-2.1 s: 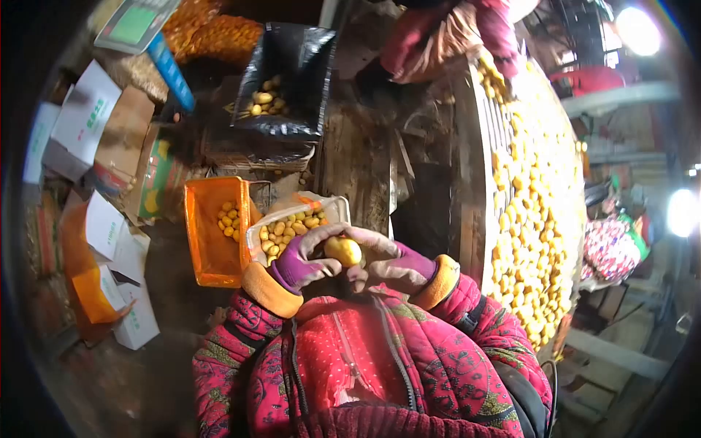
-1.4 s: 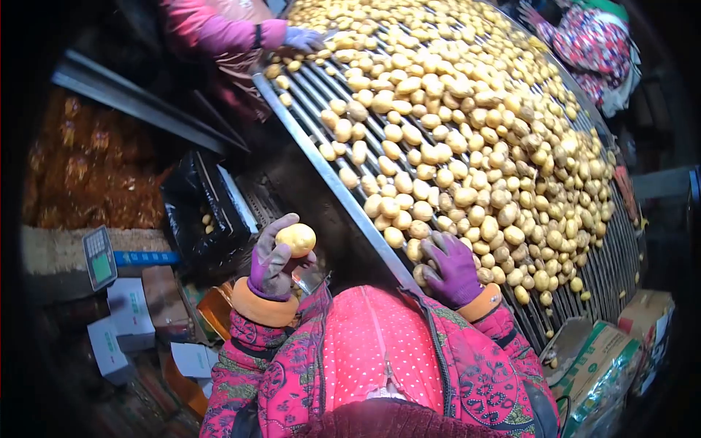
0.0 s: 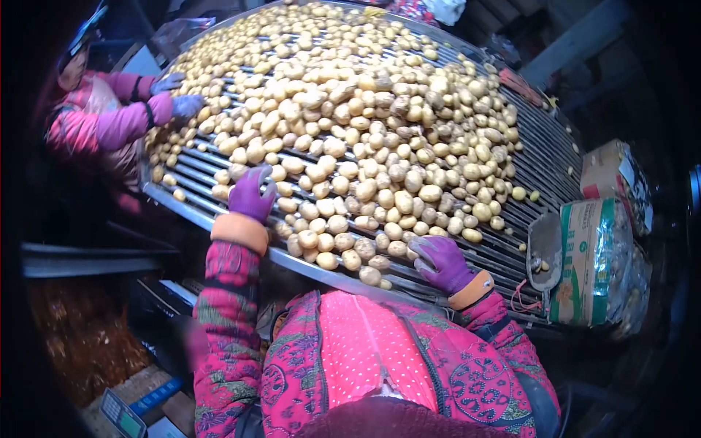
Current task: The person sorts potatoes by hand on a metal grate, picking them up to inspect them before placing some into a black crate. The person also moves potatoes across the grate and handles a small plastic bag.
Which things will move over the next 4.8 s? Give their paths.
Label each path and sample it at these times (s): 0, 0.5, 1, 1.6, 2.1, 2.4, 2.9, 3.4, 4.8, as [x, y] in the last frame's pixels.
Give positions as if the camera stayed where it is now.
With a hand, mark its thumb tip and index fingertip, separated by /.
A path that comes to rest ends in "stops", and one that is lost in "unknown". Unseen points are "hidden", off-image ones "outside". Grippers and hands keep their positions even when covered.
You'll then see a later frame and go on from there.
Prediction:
handful of round potatoes: hidden [259, 173] [242, 242] [293, 239] [309, 216] [216, 271] hidden hidden hidden
left hand: [272, 185]/[268, 166] [267, 176]/[262, 161] [231, 229]/[242, 224] [295, 212]/[303, 196] [281, 194]/[319, 189] [188, 264]/[214, 250] [176, 248]/[174, 237] [264, 162]/[260, 146] [238, 160]/[238, 144]
right hand: [417, 264]/[412, 246] [387, 185]/[378, 168] [354, 182]/[329, 170] [344, 157]/[339, 144] [337, 193]/[326, 170] [382, 210]/[376, 182] [374, 224]/[369, 192] [375, 197]/[370, 175] [312, 164]/[310, 161]

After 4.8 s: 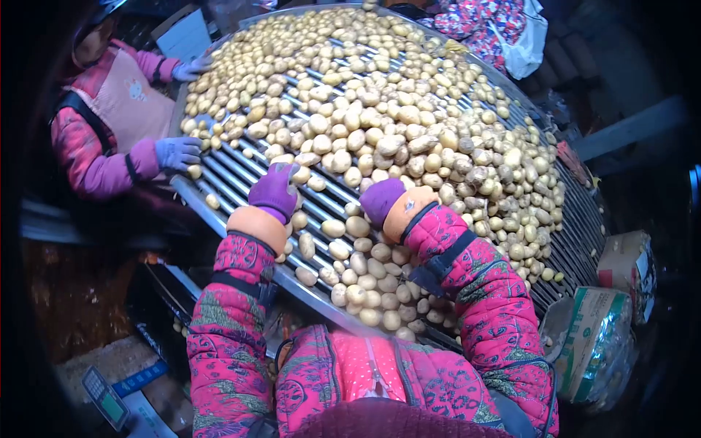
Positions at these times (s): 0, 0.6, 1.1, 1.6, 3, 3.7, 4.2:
handful of large potatoes: hidden [307, 190] [297, 266] [308, 273] [350, 306] [167, 337] hidden
pale oval potato: hidden hidden hidden hidden [431, 288] [432, 270] hidden
left hand: [293, 185]/[296, 167] [307, 200]/[305, 178] [280, 240]/[307, 235] [288, 250]/[317, 243] [311, 290]/[353, 271] [153, 331]/[155, 322] [391, 325]/[408, 308]
right hand: [374, 213]/[372, 207] [402, 212]/[389, 196] [344, 181]/[332, 165] [374, 213]/[354, 192] [454, 259]/[424, 257] [463, 265]/[452, 250] [489, 327]/[491, 313]

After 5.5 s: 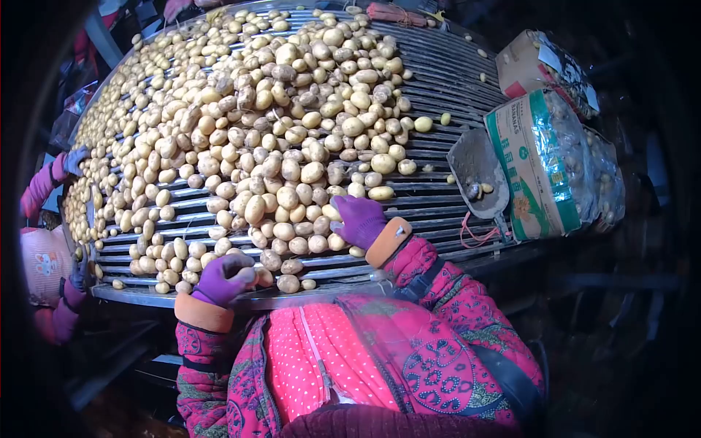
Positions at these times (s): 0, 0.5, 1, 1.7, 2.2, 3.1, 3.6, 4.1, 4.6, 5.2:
small round potato: [248, 276] [258, 269] [263, 268] hidden hidden hidden hidden hidden hidden hidden
oblong yellow potato: [332, 214] [309, 216] [275, 232] [216, 222] hidden hidden hidden hidden hidden hidden
handful of oval potatoes: hidden hidden hidden hidden [201, 275] [205, 275] [193, 305] [193, 298] [189, 307] [177, 366]
left hand: [254, 276]/[252, 269] [246, 246]/[263, 239] [252, 249]/[272, 231] [166, 264]/[160, 240] [190, 263]/[203, 258] [190, 267]/[210, 239] [171, 296]/[192, 275] [166, 293]/[184, 268] [159, 303]/[178, 270] [162, 379]/[159, 352]
right hand: [332, 225]/[334, 204] [314, 228]/[302, 203] [286, 246]/[270, 217] [223, 229]/[212, 208] [315, 180]/[317, 142] [230, 278]/[205, 267] [213, 223]/[200, 215] [192, 262]/[175, 238] [186, 256]/[177, 241] [204, 265]/[194, 251]

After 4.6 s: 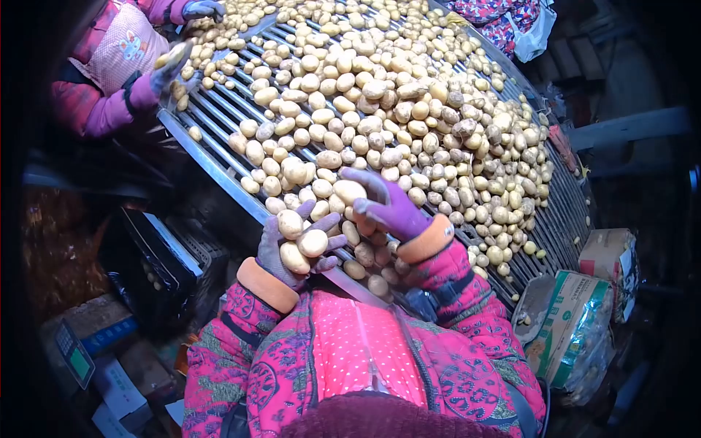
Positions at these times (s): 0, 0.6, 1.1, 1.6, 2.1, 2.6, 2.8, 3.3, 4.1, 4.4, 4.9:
handful of oval potatoes: [299, 241] [214, 274] hidden hidden hidden hidden hidden hidden hidden hidden hidden
pair of yellow potatoes: hidden hidden hidden hidden hidden hidden hidden [347, 261] [340, 227] [339, 230] [322, 226]
large round potato: hidden hidden hidden hidden hidden hidden hidden hidden hidden [484, 242] [458, 231]
left hand: [269, 210]/[315, 200] [179, 269]/[204, 244] [137, 249]/[141, 235] [357, 207]/[360, 201] [332, 242]/[339, 212] [348, 218]/[351, 191] [352, 230]/[355, 207] [362, 244]/[361, 221] [337, 202]/[360, 204] [332, 203]/[360, 207] [312, 206]/[342, 200]
right hand: [355, 204]/[344, 178] [354, 223]/[347, 199] [413, 263]/[422, 232] [403, 237]/[399, 220] [391, 220]/[387, 206] [391, 219]/[389, 206] [380, 211]/[385, 197] [383, 234]/[385, 201] [481, 241]/[490, 228] [478, 249]/[493, 240] [450, 239]/[463, 214]

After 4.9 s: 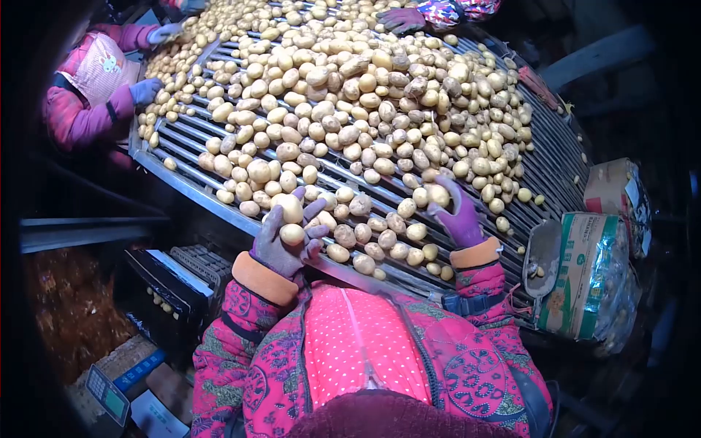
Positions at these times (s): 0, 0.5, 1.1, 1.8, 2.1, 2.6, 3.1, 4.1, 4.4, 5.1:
pair of yellow potatoes: [289, 220] [277, 177] [186, 281] hidden hidden hidden hidden hidden hidden hidden
large round potato: [437, 196] [373, 211] hidden hidden hidden hidden hidden hidden hidden hidden
handful of yellow potatoes: hidden hidden hidden [209, 185] [222, 165] [220, 138] [220, 114] [243, 79] [240, 91] [232, 138]
left hand: [273, 203]/[304, 190] [286, 185]/[276, 155] [175, 281]/[181, 265] [212, 183]/[210, 167] [222, 172]/[218, 158] [222, 120]/[226, 101] [223, 124]/[223, 109] [242, 85]/[242, 61] [232, 79]/[239, 63] [217, 152]/[230, 112]
right hand: [430, 206]/[438, 177] [396, 198]/[358, 199] [412, 269]/[421, 218] [339, 223]/[333, 182] [410, 233]/[419, 196] [400, 225]/[406, 194] [401, 224]/[404, 193] stops

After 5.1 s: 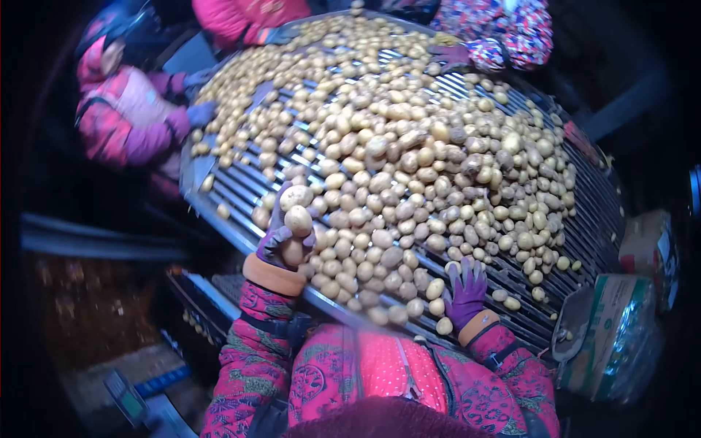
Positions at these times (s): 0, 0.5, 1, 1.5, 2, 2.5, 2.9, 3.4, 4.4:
handful of yellow potatoes: [296, 217] [203, 340] hidden hidden hidden hidden hidden hidden hidden
handful of pale potatoes: hidden hidden hidden [300, 222] [258, 206] [334, 178] [312, 197] [275, 230] hidden
left hand: [283, 234]/[292, 185] [193, 335]/[196, 324] [249, 257]/[240, 236] [302, 230]/[301, 207] [251, 210]/[255, 188] [334, 188]/[337, 167] [336, 187]/[341, 172] [249, 232]/[271, 208] [266, 271]/[256, 252]
right hand: [443, 292]/[450, 266] [447, 283]/[454, 258] [439, 304]/[440, 276] [440, 304]/[438, 274] [441, 299]/[434, 273] stops

